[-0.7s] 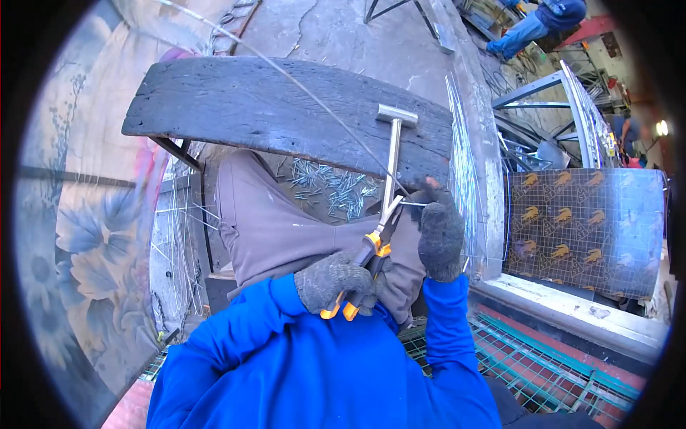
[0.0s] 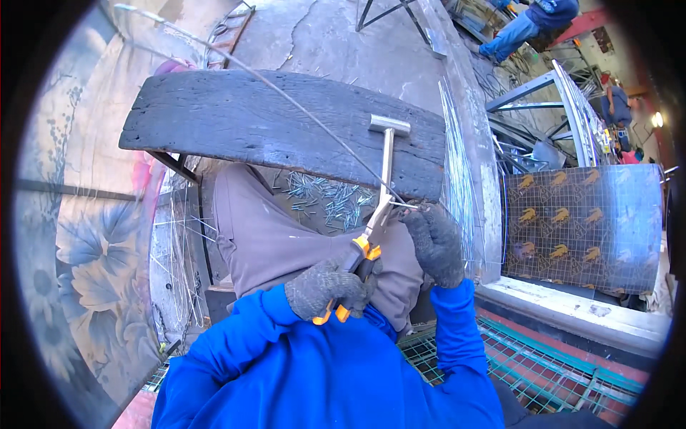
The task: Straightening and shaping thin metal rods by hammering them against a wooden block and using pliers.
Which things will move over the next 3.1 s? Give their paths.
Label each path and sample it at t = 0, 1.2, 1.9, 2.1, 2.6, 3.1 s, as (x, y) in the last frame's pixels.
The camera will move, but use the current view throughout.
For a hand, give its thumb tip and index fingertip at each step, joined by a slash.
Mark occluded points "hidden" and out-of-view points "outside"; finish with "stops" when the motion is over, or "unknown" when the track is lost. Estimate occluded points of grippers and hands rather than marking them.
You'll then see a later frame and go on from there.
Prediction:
pliers with orange and black handles: (361, 252) (344, 247) (342, 249) (340, 250) (340, 250) (335, 252)
thin metal rod: (279, 91) (322, 123) (388, 125) (382, 131) (443, 134) (412, 105)
left hand: (360, 296)/(370, 282) (347, 280)/(358, 267) (346, 281)/(360, 255) (345, 282)/(360, 255) (342, 284)/(355, 261) (344, 281)/(358, 255)
right hand: (408, 221)/(407, 215) (416, 219)/(411, 212) (406, 212)/(408, 191) (408, 208)/(407, 186) (530, 203)/(526, 184) (451, 181)/(460, 163)

